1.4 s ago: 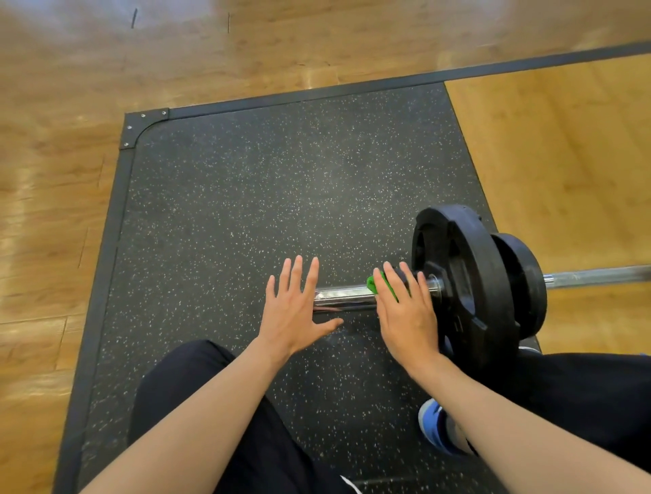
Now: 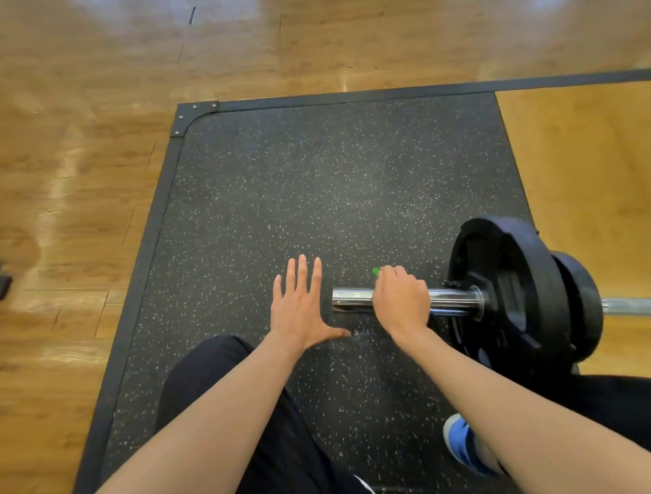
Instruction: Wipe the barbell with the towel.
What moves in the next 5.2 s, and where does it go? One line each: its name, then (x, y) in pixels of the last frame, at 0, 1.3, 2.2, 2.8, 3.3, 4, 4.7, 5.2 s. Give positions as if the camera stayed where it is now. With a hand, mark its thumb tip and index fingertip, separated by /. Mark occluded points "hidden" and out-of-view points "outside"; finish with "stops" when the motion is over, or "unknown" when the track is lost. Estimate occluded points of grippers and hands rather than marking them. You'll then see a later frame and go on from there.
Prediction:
green and black towel: (380, 277) (370, 295) (371, 294) (348, 293) (377, 290) (419, 284) (388, 290) (365, 295)
left hand: (352, 332)/(314, 257) (353, 333)/(307, 255) (363, 331)/(321, 249) (361, 331)/(313, 249) (370, 335)/(330, 249) (381, 329)/(351, 252) (370, 333)/(338, 249) (361, 335)/(328, 249)
right hand: (386, 270)/(385, 279) (389, 311)/(362, 283) (365, 312)/(368, 276) (345, 304)/(347, 276) (365, 275)/(374, 286) (423, 284)/(424, 293) (406, 279)/(412, 298) (366, 293)/(367, 285)

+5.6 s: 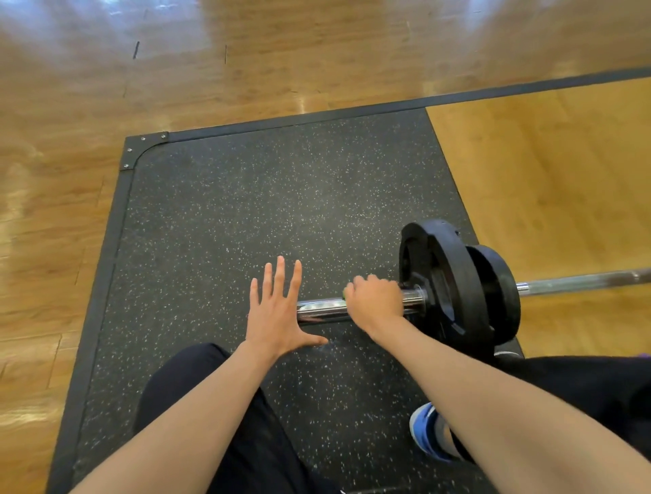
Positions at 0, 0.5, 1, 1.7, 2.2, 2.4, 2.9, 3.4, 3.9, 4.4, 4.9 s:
green and black towel: (329, 303) (341, 302) (353, 301) (303, 303) (352, 267) (338, 201) outside hidden hidden outside (611, 225)
left hand: (330, 341)/(294, 261) (327, 345)/(288, 264) (333, 348)/(298, 265) (313, 342)/(280, 266) (329, 302)/(307, 246) (315, 238)/(295, 189) outside unknown
right hand: (355, 283)/(359, 290) (339, 286)/(350, 298) (355, 321)/(345, 287) (299, 321)/(297, 288) (350, 273)/(358, 252) (338, 203)/(347, 183) outside unknown

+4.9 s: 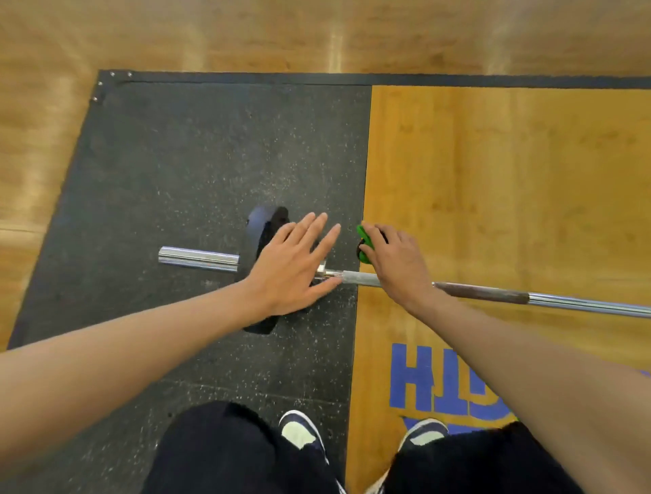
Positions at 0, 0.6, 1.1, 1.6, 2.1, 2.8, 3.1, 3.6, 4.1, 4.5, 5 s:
green and black towel: (366, 244) (332, 268) (347, 269) (323, 260) (323, 264) (323, 262) (335, 272) (341, 270) (350, 278) (343, 272) (377, 280)
left hand: (341, 274)/(333, 223) (322, 279)/(319, 242) (319, 266)/(313, 243) (310, 265)/(304, 238) (308, 265)/(304, 239) (309, 264)/(305, 238) stops
right hand: (363, 245)/(367, 227) (332, 274)/(336, 257) (346, 270)/(348, 272) (326, 257)/(323, 249) (320, 278)/(320, 256) (321, 276)/(318, 253) (350, 290)/(336, 265) (350, 280)/(343, 266) (338, 273)/(334, 272) (350, 280)/(347, 258) (387, 284)/(382, 267)

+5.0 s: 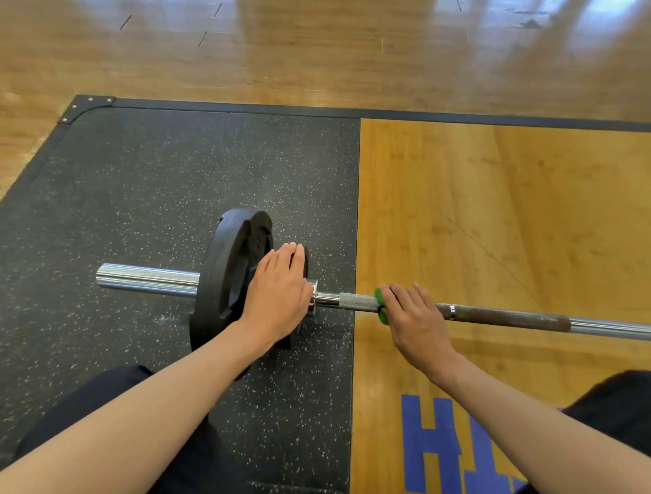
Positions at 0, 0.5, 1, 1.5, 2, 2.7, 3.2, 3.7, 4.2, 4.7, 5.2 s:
green and black towel: (382, 304) (325, 289) (358, 295) (392, 301) (333, 298) (339, 297) (375, 303) (410, 296) (347, 297) (367, 304) (386, 298)
right hand: (395, 308)/(387, 287) (332, 303)/(325, 285) (371, 283)/(372, 298) (400, 292)/(399, 307) (343, 308)/(335, 285) (345, 308)/(342, 285) (359, 285)/(357, 303) (420, 295)/(417, 304) (361, 310)/(352, 288) (350, 285)/(347, 296) (396, 287)/(400, 307)

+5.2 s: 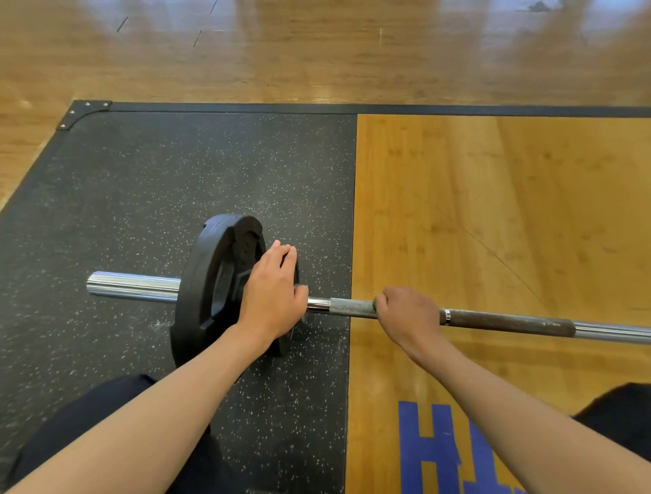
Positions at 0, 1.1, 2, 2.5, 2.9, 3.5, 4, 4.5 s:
green and black towel: (377, 304) (338, 307) (430, 315) (419, 317) (389, 301) (402, 310) (385, 301) (416, 311)
left hand: (296, 286)/(289, 250) (321, 299)/(303, 252) (367, 334)/(353, 312) (366, 333)/(353, 313) (366, 332)/(353, 313) (362, 334)/(356, 314) (361, 335)/(354, 314) (356, 331)/(352, 304)
right hand: (388, 293)/(392, 313) (347, 315)/(338, 290) (440, 316)/(433, 300) (399, 298)/(397, 308) (393, 301)/(395, 308) (404, 314)/(404, 297) (392, 307)/(390, 297) (393, 291)/(391, 305)

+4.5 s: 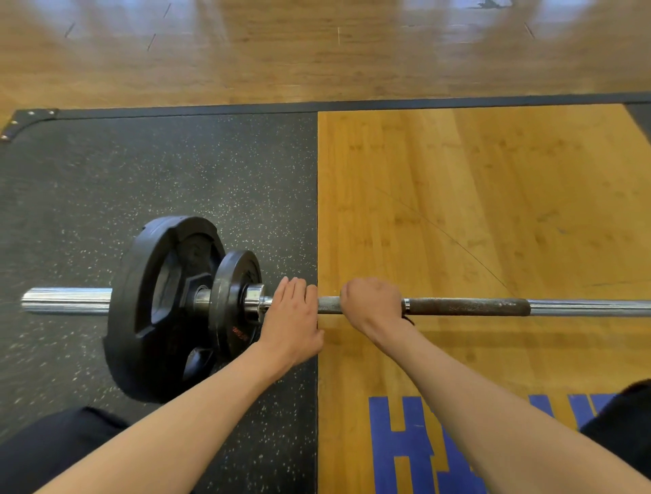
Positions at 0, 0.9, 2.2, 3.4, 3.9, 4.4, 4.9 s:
green and black towel: (376, 304) (380, 306) (395, 305) (447, 294) (426, 300) (405, 294) (464, 305)
left hand: (317, 328)/(312, 301) (338, 329)/(326, 277) (340, 309)/(334, 298) (388, 310)/(381, 304) (385, 309)/(381, 303) stops
right hand: (352, 285)/(351, 299) (357, 287)/(358, 307) (375, 286)/(372, 299) (454, 292)/(455, 298) (442, 309)/(435, 292) (414, 300)/(411, 297) (435, 284)/(439, 302)

